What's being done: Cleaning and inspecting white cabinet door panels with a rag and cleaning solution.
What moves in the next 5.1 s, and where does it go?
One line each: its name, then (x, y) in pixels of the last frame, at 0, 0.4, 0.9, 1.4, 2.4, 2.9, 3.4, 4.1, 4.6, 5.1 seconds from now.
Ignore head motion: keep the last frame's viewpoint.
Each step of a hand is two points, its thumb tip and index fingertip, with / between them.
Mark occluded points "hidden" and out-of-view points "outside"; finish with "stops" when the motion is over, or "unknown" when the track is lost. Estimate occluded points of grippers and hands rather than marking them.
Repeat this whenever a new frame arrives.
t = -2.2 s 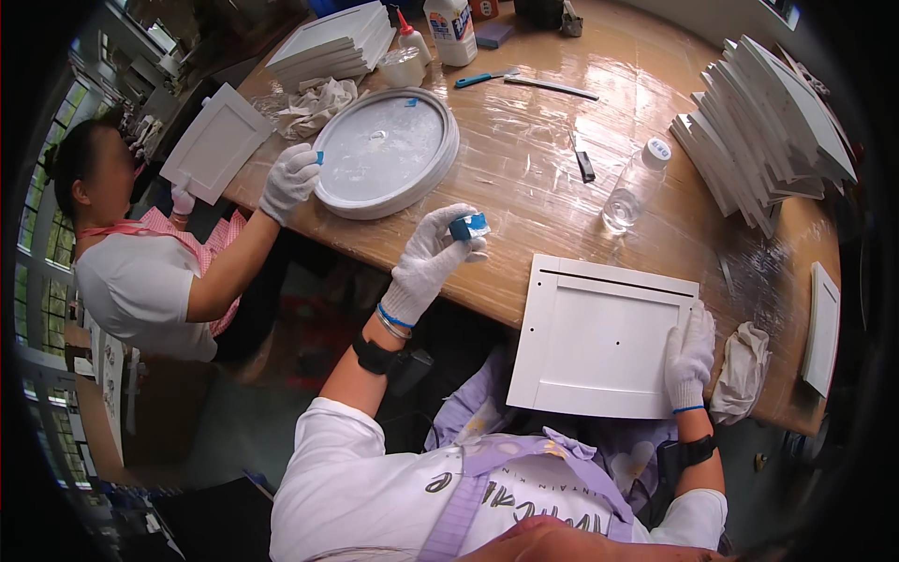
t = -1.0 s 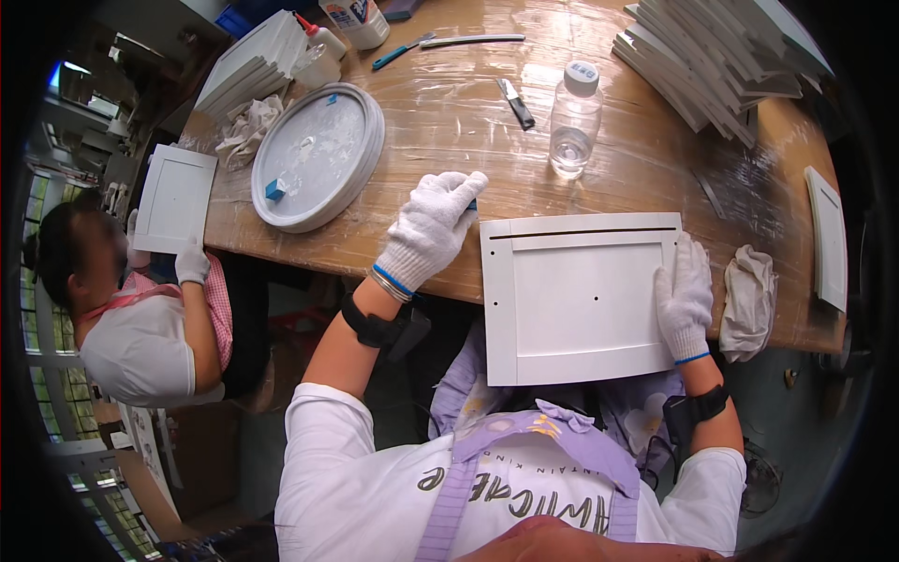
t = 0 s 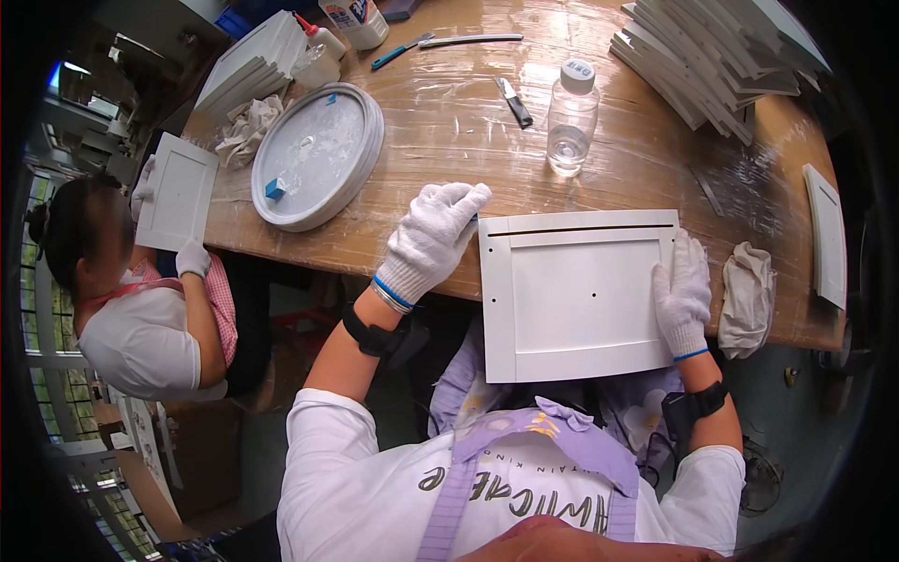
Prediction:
small blue block: (467, 207) (462, 202) (575, 259) (699, 266) (669, 222) (663, 220) (660, 223) (657, 224) (680, 210) (680, 212)
white cabinet door panel: (586, 295) (584, 295) (586, 297) (587, 293) (576, 311) hidden hidden (576, 312) stops
left hand: (468, 222)/(487, 191) (466, 213)/(467, 174) (552, 239)/(579, 256) (497, 302)/(478, 292) (494, 333)/(501, 322) unknown
right hand: (662, 269)/(683, 233) (659, 268)/(682, 232) (612, 276)/(611, 231) (701, 277)/(700, 251) (676, 232)/(666, 196) (674, 227)/(656, 194) (670, 230)/(653, 201) (668, 231)/(656, 200) (679, 216)/(682, 189) (686, 202)/(688, 203)

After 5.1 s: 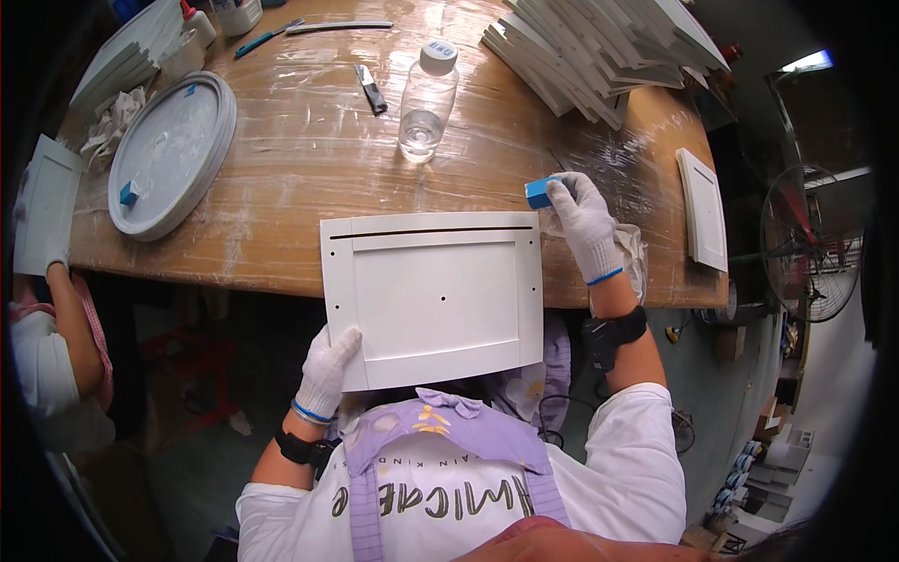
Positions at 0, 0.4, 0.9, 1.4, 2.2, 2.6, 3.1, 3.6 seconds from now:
small blue block: (541, 192) (524, 200) (527, 200) (516, 193) (178, 166) stops
white cabinet door panel: (438, 299) (437, 299) (438, 300) (436, 294) (430, 298) (428, 312) (610, 306) (710, 209)
left hand: (355, 331)/(360, 317) (356, 332)/(361, 317) (356, 330)/(362, 318) (355, 320)/(369, 313) (352, 349)/(370, 333) (350, 354)/(360, 314) (454, 320)/(460, 264) (390, 243)/(391, 217)
right hand: (547, 183)/(549, 184) (515, 208)/(525, 188) (518, 214)/(525, 189) (506, 190)/(511, 168) (187, 220)/(179, 167) (544, 219)/(542, 209) (648, 325)/(628, 305) (722, 246)/(700, 245)

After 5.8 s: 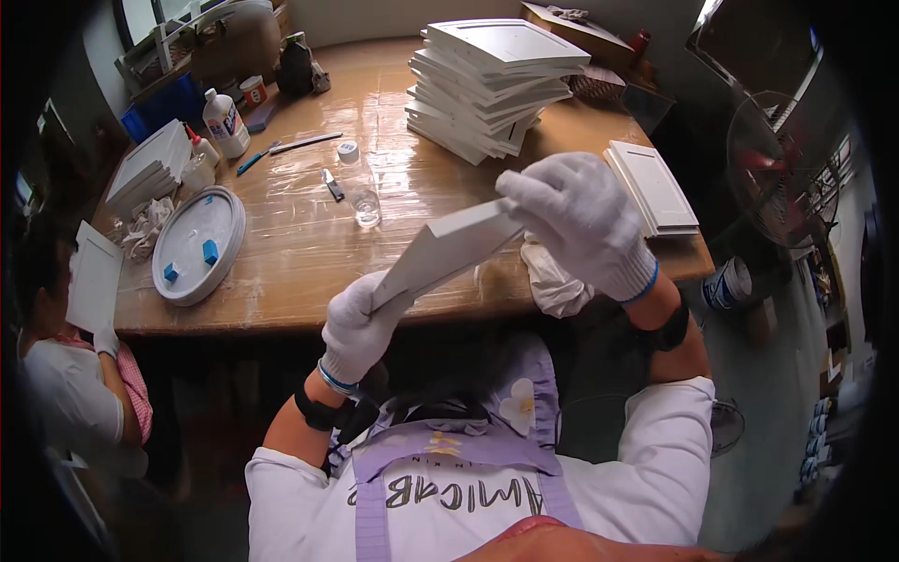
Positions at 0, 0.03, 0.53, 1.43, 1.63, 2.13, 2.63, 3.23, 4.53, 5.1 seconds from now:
white cabinet door panel: (447, 250) (448, 244) (423, 304) (421, 307) (419, 304) (425, 297) (430, 297) (427, 296) (427, 296) (435, 283)
white rag: (556, 281) (556, 281) (549, 264) (405, 278) (365, 346) (378, 350) (568, 267) (499, 280) (539, 272) (556, 239)
left hand: (404, 303)/(402, 276) (389, 298)/(387, 277) (357, 331)/(372, 324) (356, 345)/(396, 336) (353, 353)/(384, 338) (345, 346)/(372, 330) (348, 339)/(394, 330) (363, 335)/(394, 328) (361, 343)/(392, 342) (375, 331)/(391, 338)
right hand: (532, 213)/(520, 187) (533, 186)/(528, 159) (534, 267)/(541, 237) (389, 284)/(389, 247) (374, 375)/(348, 359) (377, 370)/(363, 345) (564, 258)/(556, 235) (495, 287)/(489, 265) (524, 261)/(517, 244) (503, 204)/(514, 196)

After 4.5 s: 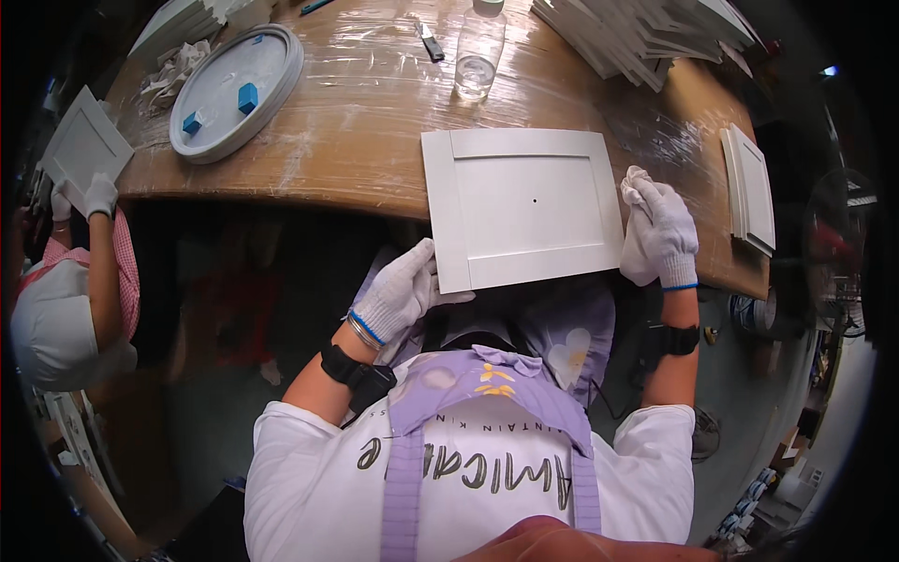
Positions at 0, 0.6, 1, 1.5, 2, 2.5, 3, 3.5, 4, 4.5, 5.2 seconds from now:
white rag: (641, 222) (662, 194) stops
thin gray blade: hidden hidden (543, 135) (456, 129) (448, 127) (448, 131) (447, 224) (458, 279) (463, 290) (457, 282) (501, 273)
left hand: (425, 238)/(460, 244) (446, 227)/(459, 238) (431, 152)/(434, 127) (433, 183)/(436, 163) (444, 201)/(444, 177) (440, 196)/(441, 172) (449, 158)/(454, 131) (459, 159)/(456, 121) unknown
right hand: (635, 205)/(634, 184) (614, 129)/(627, 126) (560, 147)/(558, 140) (482, 144)/(463, 127) (476, 140)/(452, 124) (479, 147)/(450, 126) (485, 236)/(455, 219) (499, 287)/(461, 276) (506, 298)/(472, 286) (498, 296)/(468, 279) (537, 296)/(509, 270)

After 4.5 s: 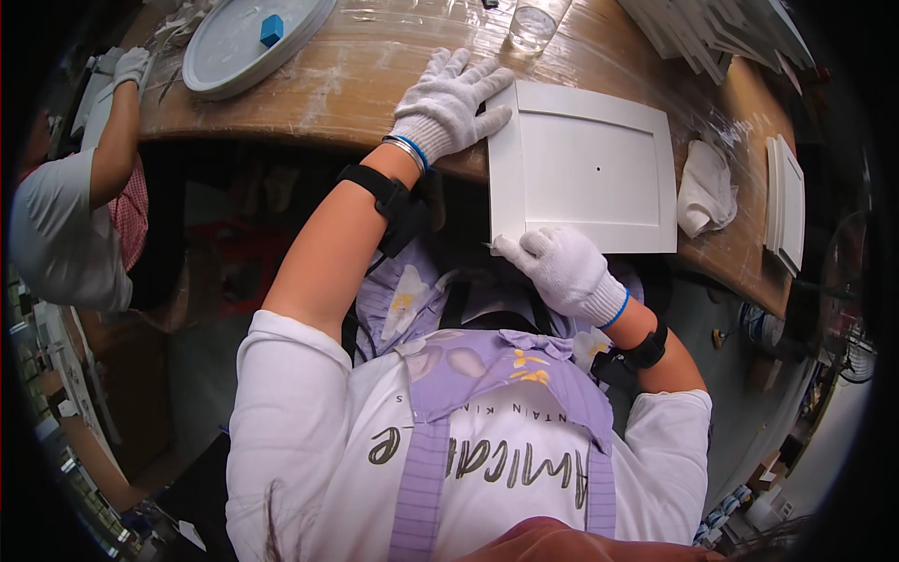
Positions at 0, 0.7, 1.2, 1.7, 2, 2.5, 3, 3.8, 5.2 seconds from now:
white cabinet door panel: (586, 170) hidden hidden (588, 168) (582, 168) (574, 167) (562, 156) (560, 122) (563, 137)
thin gray blade: (490, 246) (537, 242) (536, 227) (535, 224) (533, 225) (603, 208) (668, 232) (682, 224) (662, 276)
right hand: (532, 267)/(502, 245) (572, 272)/(547, 240) (575, 247)/(550, 220) (578, 244)/(548, 222) (572, 244)/(545, 220) (613, 237)/(610, 208) (664, 253)/(673, 240) (659, 243)/(663, 234) (658, 283)/(653, 281)

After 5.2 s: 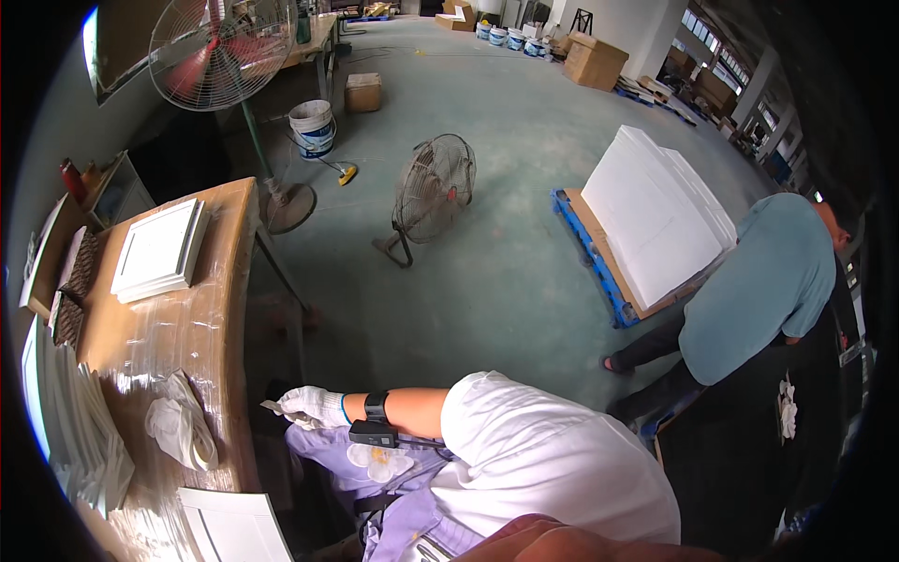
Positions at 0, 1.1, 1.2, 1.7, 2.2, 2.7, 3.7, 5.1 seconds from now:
white cabinet door panel: (235, 531) outside (257, 561) outside outside outside (256, 554) outside
thin gray blade: (271, 407) (252, 453) (251, 465) (227, 505) (288, 523) (248, 512) (292, 547) (211, 498)
left hand: outside outside/(272, 561) outside/(274, 560) outside outside outside outside/(269, 556) outside
right hand: (279, 407)/(280, 413) (260, 450)/(259, 453) (256, 463)/(255, 462) (227, 486)/(220, 499) (279, 502)/(279, 517) (255, 496)/(242, 510) (306, 530)/(281, 540) (215, 484)/(207, 494)

